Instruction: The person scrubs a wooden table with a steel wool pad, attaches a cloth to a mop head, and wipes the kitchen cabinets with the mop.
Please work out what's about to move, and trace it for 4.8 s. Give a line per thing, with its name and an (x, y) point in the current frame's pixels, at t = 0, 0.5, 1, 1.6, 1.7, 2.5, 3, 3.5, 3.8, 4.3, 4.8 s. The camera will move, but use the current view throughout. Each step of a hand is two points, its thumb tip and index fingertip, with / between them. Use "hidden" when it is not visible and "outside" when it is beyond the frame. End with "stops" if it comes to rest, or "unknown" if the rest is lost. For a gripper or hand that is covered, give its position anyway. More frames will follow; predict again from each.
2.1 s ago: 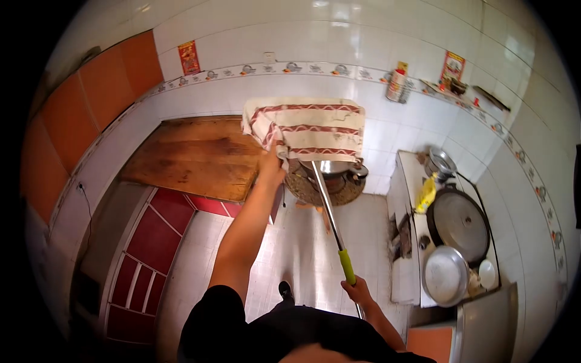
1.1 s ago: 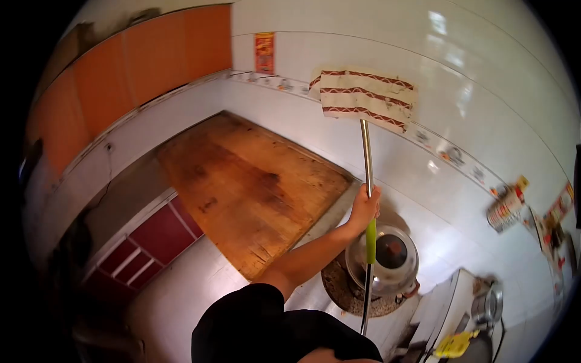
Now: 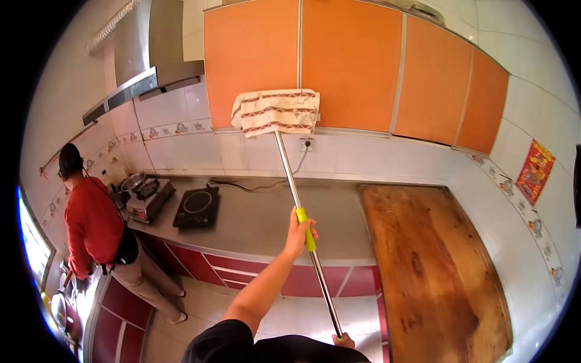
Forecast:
flat mop with steel pole and green grip: (299, 207) (277, 174) (269, 160) (258, 98) (259, 100) (236, 115) (261, 207) (265, 121) (312, 159) (340, 150) (326, 121)
white towel with red stripes: (277, 112) (263, 83) (258, 68) (248, 22) (250, 23) (221, 36) (240, 124) (251, 28) (306, 50) (330, 57) (325, 26)
left hand: (310, 220)/(299, 205) (276, 180)/(266, 167) (266, 168)/(256, 153) (259, 107)/(249, 93) (258, 108)/(249, 95) (237, 121)/(226, 108) (258, 215)/(247, 203) (265, 129)/(254, 114) (312, 170)/(300, 150) (346, 178)/(331, 157) (323, 176)/(319, 184)
right hand: (332, 336)/(340, 339) (287, 294)/(295, 300) (265, 285)/(272, 290) (246, 245)/(253, 258) (247, 249)/(253, 261) (245, 257)/(255, 267) (276, 310)/(282, 317) (268, 270)/(277, 278) (293, 299)/(298, 306) (324, 291)/(327, 298) (303, 251)/(309, 249)

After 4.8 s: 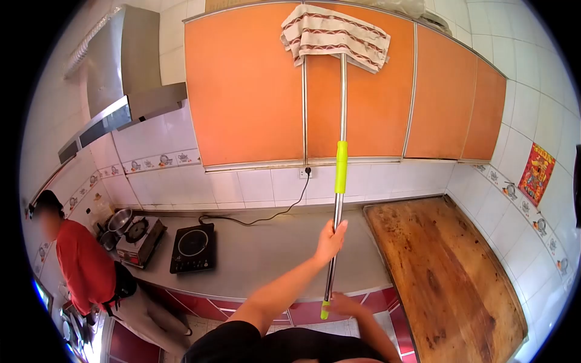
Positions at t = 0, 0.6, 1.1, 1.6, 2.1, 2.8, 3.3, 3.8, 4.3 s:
flat mop with steel pole and green grip: (342, 154) (309, 175) (314, 178) (314, 176) (314, 174) (316, 185) (337, 166) (355, 141) (396, 139)
white towel with red stripes: (336, 36) (312, 48) (307, 46) (311, 48) (314, 51) (303, 56) (316, 47) (342, 31) (385, 39)
left hand: (346, 221)/(341, 230) (310, 231)/(303, 239) (306, 226)/(301, 232) (311, 226)/(305, 233) (327, 228)/(324, 235) (342, 226)/(340, 231) (358, 219)/(354, 226) (370, 168)/(359, 156) (406, 166)/(393, 150)
right hand: (326, 298)/(331, 293) outside outside outside (409, 38)/(423, 26) (390, 7)/(397, 6) (373, 218)/(376, 200) (358, 254)/(358, 256) (393, 249)/(393, 252)

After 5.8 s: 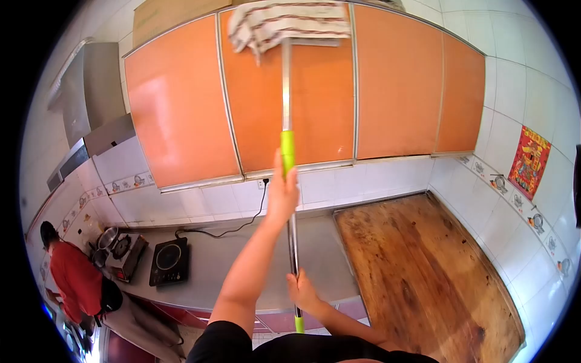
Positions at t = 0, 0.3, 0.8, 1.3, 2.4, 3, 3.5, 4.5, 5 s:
flat mop with steel pole and green grip: (287, 140) (303, 136) (344, 132) (283, 143) (268, 158) (244, 148) (267, 150) (275, 161) (283, 159)
white towel with red stripes: (289, 24) (280, 23) (336, 21) (260, 28) (241, 44) (213, 37) (235, 39) (244, 43) (247, 43)
left hand: (296, 168)/(279, 150) (315, 164)/(295, 147) (348, 162)/(330, 139) (298, 168)/(279, 147) (281, 187)/(263, 168) (249, 183)/(238, 160) (226, 94)/(200, 78) (246, 40)/(232, 24) (251, 40)/(233, 17)
right hand: (290, 274)/(294, 277) (316, 270)/(319, 273) (320, 265)/(320, 269) (308, 276)/(313, 276) (290, 283)/(297, 285) (260, 286)/(267, 289) (267, 289)/(274, 291) (297, 274)/(301, 276) (307, 270)/(310, 272)

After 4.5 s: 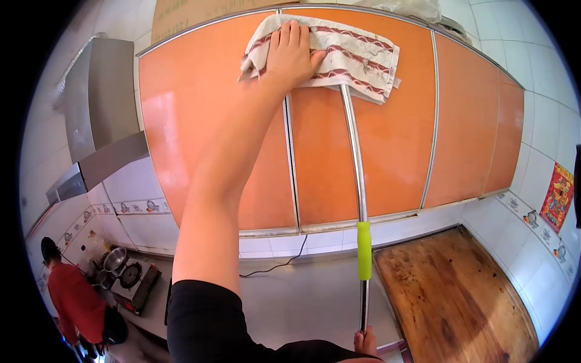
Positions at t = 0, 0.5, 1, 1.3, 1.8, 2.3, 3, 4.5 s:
flat mop with steel pole and green grip: (363, 227) (378, 227) (379, 210) (377, 224) (380, 297) (403, 256) (410, 266) (262, 283)
white towel with red stripes: (325, 56) (332, 57) (333, 42) (338, 57) (356, 151) (388, 108) (397, 121) (214, 139)
left hand: (322, 52)/(304, 26) (328, 54)/(305, 18) (331, 42)/(306, 9) (333, 55)/(309, 22) (349, 156)/(338, 126) (374, 112)/(360, 83) (377, 125)/(371, 97) (197, 142)/(177, 121)
right hand: (356, 334)/(359, 334) (370, 330)/(372, 332) (369, 323)/(372, 324) (368, 325)/(369, 328) outside (382, 346)/(385, 346) (389, 351)/(391, 350) (302, 358)/(307, 357)

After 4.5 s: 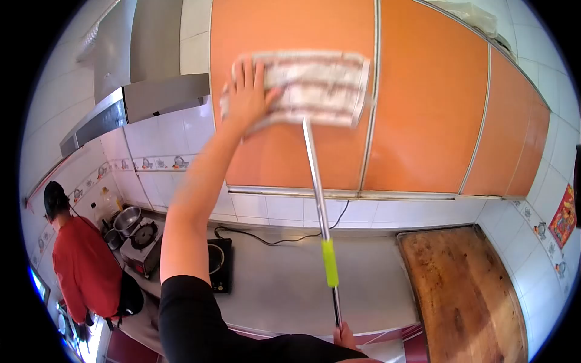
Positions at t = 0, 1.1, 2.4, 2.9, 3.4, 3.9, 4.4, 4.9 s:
flat mop with steel pole and green grip: (327, 243) (296, 267) (273, 160) (308, 274) (294, 271) (297, 232) (315, 295) (327, 299)
white towel with red stripes: (300, 89) (275, 107) (233, 18) (279, 126) (257, 126) (274, 71) (315, 148) (315, 162)
left hand: (278, 89)/(260, 62) (255, 100)/(243, 73) (234, 19)/(221, 1) (247, 182)/(232, 157) (288, 258)/(271, 233) (294, 206)/(278, 179) (318, 277)/(306, 253) (325, 282)/(316, 257)
right hand: (334, 330)/(338, 331) (311, 341)/(312, 343) (302, 302)/(305, 309) (305, 351)/(308, 354) (306, 349)/(311, 349) (296, 329)/(298, 331) (303, 362)/outside outside

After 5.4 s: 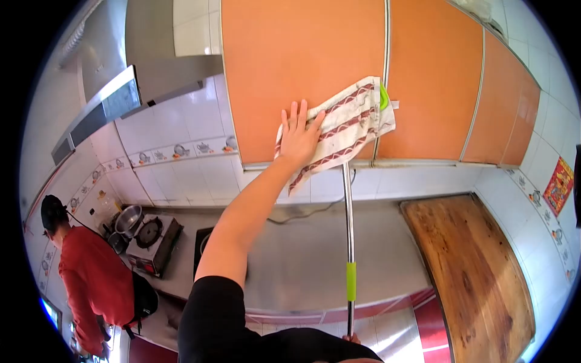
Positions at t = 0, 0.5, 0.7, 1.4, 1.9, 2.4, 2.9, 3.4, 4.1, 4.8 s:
flat mop with steel pole and green grip: (350, 265) (321, 192) (325, 180) (332, 136) (330, 130) (347, 149) (339, 141) (337, 124) (335, 198) (360, 203)
white towel with red stripes: (338, 129) (284, 38) (280, 24) outside outside (290, 5) (293, 2) outside (285, 47) (326, 56)
left hand: (320, 131)/(320, 109) (281, 62)/(268, 44) (273, 43)/(254, 22) outside outside (266, 6)/outside (264, 1)/outside outside (258, 59)/(237, 34) (311, 64)/(285, 43)
right hand: (344, 335)/(347, 339) (330, 289)/(334, 289) (334, 284)/(338, 285) (341, 261)/(343, 264) (344, 254)/(346, 259) (359, 259)/(362, 261) (351, 256)/(354, 257) (355, 250)/(358, 254) (354, 289)/(358, 292) (361, 298)/(364, 299)

